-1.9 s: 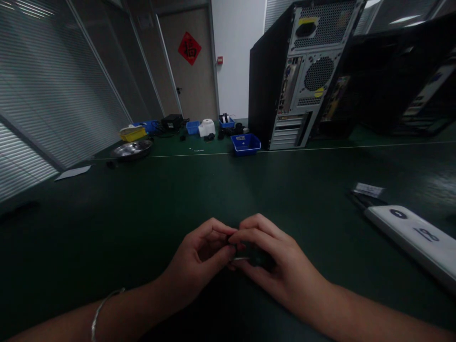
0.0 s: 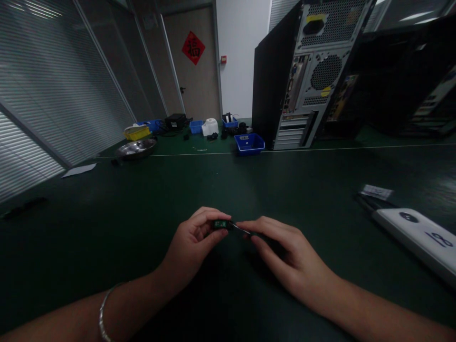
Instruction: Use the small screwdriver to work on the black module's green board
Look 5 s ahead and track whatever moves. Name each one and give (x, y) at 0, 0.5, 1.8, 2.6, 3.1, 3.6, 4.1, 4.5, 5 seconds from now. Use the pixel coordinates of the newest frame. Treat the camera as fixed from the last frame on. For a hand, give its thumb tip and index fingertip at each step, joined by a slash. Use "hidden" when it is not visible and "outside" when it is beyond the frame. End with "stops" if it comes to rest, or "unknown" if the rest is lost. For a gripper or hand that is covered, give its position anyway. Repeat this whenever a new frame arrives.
small black module housing: (222, 224) (222, 229) (228, 234) (214, 220) (227, 224) (224, 225) (221, 226) stops
tiny green circuit board: (220, 224) (222, 229) (225, 232) (212, 220) (225, 226) (223, 225) stops
left hand: (227, 230)/(231, 219) (230, 235)/(237, 225) (239, 244)/(240, 231) (226, 225)/(217, 217) (227, 228)/(233, 221) (224, 223)/(230, 219) (228, 232)/(232, 220) stops
right hand: (254, 241)/(234, 231) (251, 239)/(232, 234) (251, 238)/(241, 245) (246, 233)/(237, 238) (249, 242)/(243, 231) (247, 241)/(238, 235) (244, 241)/(234, 237) stops

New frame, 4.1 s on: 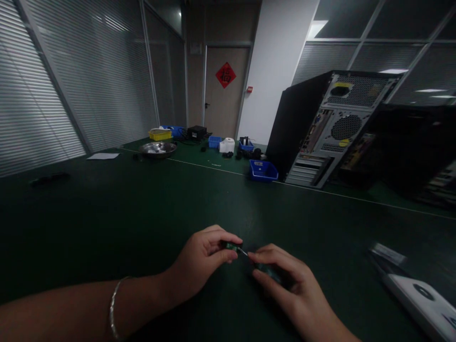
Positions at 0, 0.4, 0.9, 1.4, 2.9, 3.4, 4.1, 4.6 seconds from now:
left hand: (238, 255)/(244, 243) (240, 258)/(245, 249) (241, 256)/(245, 247) (239, 246)/(243, 236) (240, 257)/(249, 252) (239, 257)/(248, 250) (241, 249)/(236, 236) (242, 260)/(236, 249)

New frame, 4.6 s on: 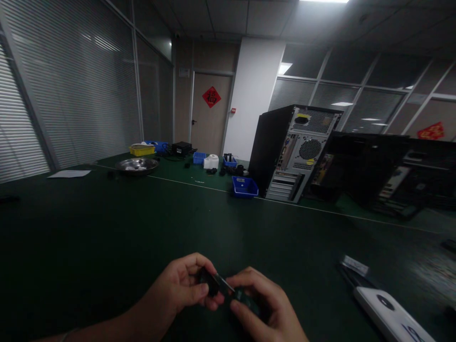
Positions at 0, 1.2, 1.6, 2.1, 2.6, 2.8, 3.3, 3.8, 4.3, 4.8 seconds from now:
left hand: (216, 290)/(212, 278) (221, 293)/(224, 266) (221, 295)/(226, 266) (221, 294)/(224, 266) (221, 296)/(223, 266) (220, 296)/(223, 267) (222, 301)/(227, 266) (222, 305)/(227, 267) (223, 304)/(228, 268) (218, 287)/(226, 264)
right hand: (233, 305)/(223, 294) (232, 306)/(223, 293) (236, 296)/(228, 267) (237, 301)/(221, 279) (238, 304)/(223, 283) (238, 303)/(223, 284) (238, 301)/(223, 281) stops

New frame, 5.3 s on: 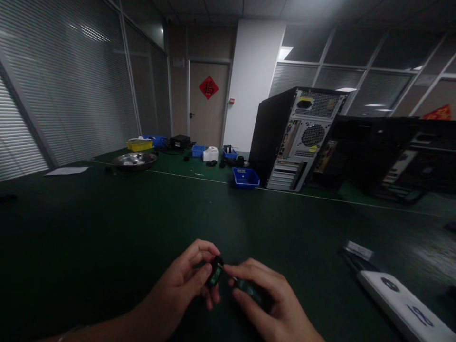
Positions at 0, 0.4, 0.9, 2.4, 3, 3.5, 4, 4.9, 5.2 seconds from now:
small green-handled screwdriver: (239, 283) (239, 283) (240, 285) (237, 294) (239, 284) (238, 287) (241, 283) (241, 286) (244, 274)
small black module housing: (215, 272) (210, 270) (211, 269) (209, 271) (207, 258) (213, 261) (213, 262) (214, 270) (212, 273)
tiny green circuit board: (216, 275) (211, 272) (209, 269) (208, 270) (203, 258) (211, 264) (211, 261) (211, 268) (219, 285)
left hand: (220, 261)/(221, 258) (226, 283)/(231, 262) (218, 276)/(231, 262) (220, 281)/(224, 263) (213, 264)/(209, 242) (218, 273)/(224, 246) (212, 265)/(226, 256) (217, 272)/(227, 271) (217, 269)/(227, 275)
right hand: (236, 291)/(221, 272) (237, 291)/(222, 270) (237, 294)/(223, 273) (236, 302)/(221, 283) (237, 292)/(222, 271) (234, 294)/(219, 273) (235, 291)/(222, 271) (239, 295)/(222, 276) (240, 282)/(228, 262)

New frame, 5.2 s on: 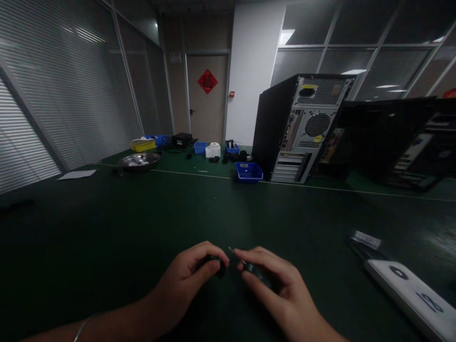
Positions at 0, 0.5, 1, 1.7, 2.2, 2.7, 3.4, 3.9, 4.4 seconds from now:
small green-handled screwdriver: (248, 266) (251, 270) (249, 282) (248, 281) (247, 274) (248, 275) (259, 281) (256, 291) (252, 302)
small black module housing: (217, 266) (229, 319) (225, 293) (217, 254) (215, 255) (220, 258) (226, 281) (225, 286) (227, 287)
tiny green circuit board: (224, 277) (241, 306) (241, 306) (241, 306) (241, 306) (237, 284) (233, 283) (230, 289) hidden
left hand: (222, 263)/(232, 268) (230, 302)/(252, 303) (227, 301)/(231, 285) (222, 267)/(221, 240) (220, 270)/(222, 243) (225, 276)/(226, 247) (237, 312)/(237, 271) (237, 321)/(234, 277) (234, 288)/(235, 274)
right hand: (244, 274)/(232, 255) (244, 274)/(235, 253) (253, 299)/(240, 288) (254, 294)/(233, 285) (254, 295)/(235, 283) (247, 289)/(237, 277) (241, 292)/(242, 288) (239, 300)/(240, 301) (236, 301)/(234, 305)

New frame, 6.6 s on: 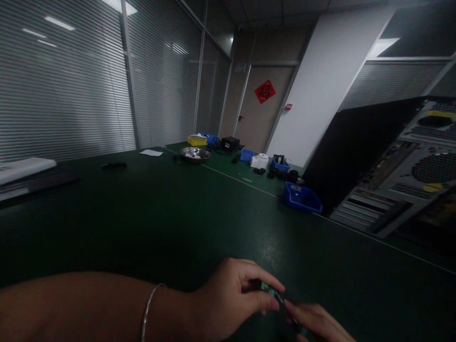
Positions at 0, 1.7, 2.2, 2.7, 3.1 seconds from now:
small green-handled screwdriver: hidden hidden hidden outside (316, 324)
small black module housing: (269, 293) (273, 296) (272, 293) (270, 288) (278, 298)
left hand: (283, 312)/(287, 291) (285, 303)/(283, 293) (282, 304)/(280, 288) (278, 293)/(280, 285) (286, 308)/(291, 293)

